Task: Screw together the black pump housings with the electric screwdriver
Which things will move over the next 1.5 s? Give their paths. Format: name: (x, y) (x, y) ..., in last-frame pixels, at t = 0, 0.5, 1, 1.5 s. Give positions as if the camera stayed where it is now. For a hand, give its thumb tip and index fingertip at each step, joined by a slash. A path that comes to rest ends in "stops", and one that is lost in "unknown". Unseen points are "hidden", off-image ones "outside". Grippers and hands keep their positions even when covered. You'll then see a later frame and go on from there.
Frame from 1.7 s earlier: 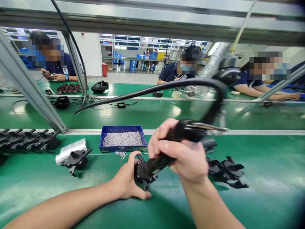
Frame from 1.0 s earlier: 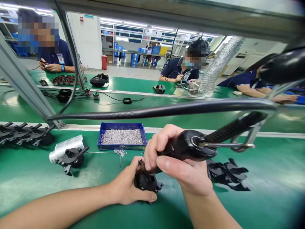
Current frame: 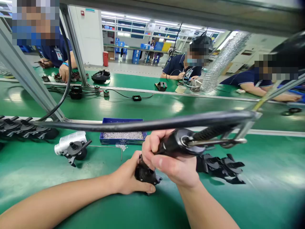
black electric screwdriver: (169, 146) (166, 140) (240, 134) (246, 132)
black pump housing: (147, 174) (147, 173) (145, 168) (140, 163)
left hand: (157, 194)/(151, 165) (156, 193)/(150, 160) (151, 184)/(138, 146) (139, 168)/(137, 148)
right hand: (148, 157)/(154, 149) (147, 134)/(153, 136) (216, 116)/(225, 118) (218, 115)/(231, 116)

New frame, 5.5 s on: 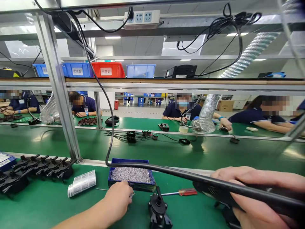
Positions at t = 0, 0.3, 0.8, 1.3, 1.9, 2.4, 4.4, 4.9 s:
black electric screwdriver: hidden (224, 187) (168, 174) (180, 177) (179, 178) (170, 179) (169, 180) (166, 179)
left hand: (130, 198)/(131, 199) (126, 191)/(126, 194) (125, 196)/(127, 202) (127, 195)/(129, 199) (126, 197)/(132, 196) (158, 211)/(151, 214) unknown

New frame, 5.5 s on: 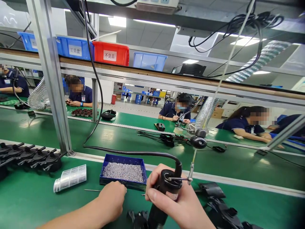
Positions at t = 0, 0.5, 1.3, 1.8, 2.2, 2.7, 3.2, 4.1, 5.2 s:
black electric screwdriver: (163, 197) (170, 198) (166, 189) (166, 192) (164, 193) (162, 193) (163, 189) (151, 186) (154, 186)
black pump housing: (141, 221) (141, 221) (141, 221) (141, 221) (147, 222) (149, 222) (151, 222) (149, 221) (152, 222)
left hand: (119, 202)/(123, 199) (122, 203)/(125, 201) (126, 199)/(128, 199) (124, 196)/(129, 198) (140, 217)/(136, 219) (146, 226)/(139, 219) outside/(139, 213) outside/(138, 208) outside/(140, 218)
right hand: (147, 189)/(150, 190) (155, 182)/(159, 184) (154, 172)/(157, 176) (157, 175)/(160, 177) (154, 175)/(158, 177) (152, 176)/(155, 178) (157, 176)/(158, 175) (166, 186)/(142, 169) (142, 178)/(144, 175)

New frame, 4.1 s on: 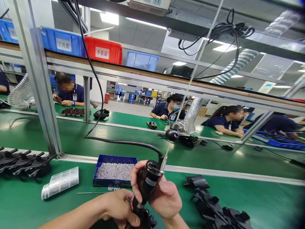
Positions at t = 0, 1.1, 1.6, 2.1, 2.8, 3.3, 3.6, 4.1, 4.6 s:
black electric screwdriver: (146, 184) (148, 184) (148, 183) (147, 190) (154, 195) (154, 193) (152, 193) (151, 192) (160, 195)
black pump housing: (144, 220) (150, 222) outside outside outside outside outside outside hidden
left hand: outside/(132, 207) outside/(134, 216) outside/(135, 209) outside/(135, 215) outside/(136, 216) outside/(140, 221) unknown
right hand: (160, 184)/(137, 168) (136, 178)/(138, 174) (136, 179)/(137, 172) (133, 181)/(134, 180) (158, 187)/(137, 173) (144, 194)/(137, 176) (136, 186)/(135, 174) (138, 186)/(135, 171) (151, 192)/(145, 177)

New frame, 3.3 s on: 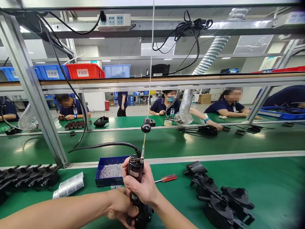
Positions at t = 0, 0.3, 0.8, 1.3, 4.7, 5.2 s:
black electric screwdriver: (135, 178) (135, 179) (136, 179) (140, 179) (150, 166) (144, 167)
black pump housing: (142, 215) (142, 216) (143, 218) (138, 215) (152, 193) (133, 186)
right hand: (125, 179)/(123, 168) (120, 174)/(123, 167) (123, 175)/(124, 165) (131, 177)/(130, 168) (138, 185)/(135, 166) (143, 174)/(140, 166)

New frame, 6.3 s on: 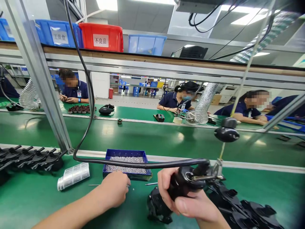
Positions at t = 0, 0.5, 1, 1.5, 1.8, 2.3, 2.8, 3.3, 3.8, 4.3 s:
black electric screwdriver: (180, 184) (170, 173) (176, 185) (176, 189) (177, 192) (178, 179) (175, 184) (176, 182) (173, 176) (175, 178)
black pump housing: (159, 206) (159, 206) (155, 220) (157, 225) outside outside outside outside outside outside
left hand: (126, 189)/(127, 193) (130, 187)/(133, 193) (149, 223)/(141, 222) (158, 217)/(147, 220) (153, 226)/(145, 221) (156, 207)/(149, 204) (161, 216)/(154, 201) (164, 211)/(154, 206) (166, 212)/(153, 203) outside/(162, 192)
right hand: (180, 209)/(165, 188) (152, 171)/(157, 168) (183, 184)/(174, 175) (178, 195)/(170, 180) (176, 204)/(169, 185) (167, 170)/(167, 166) (165, 195)/(158, 176) (160, 180)/(157, 170) (157, 162)/(158, 162) (162, 170)/(160, 164)

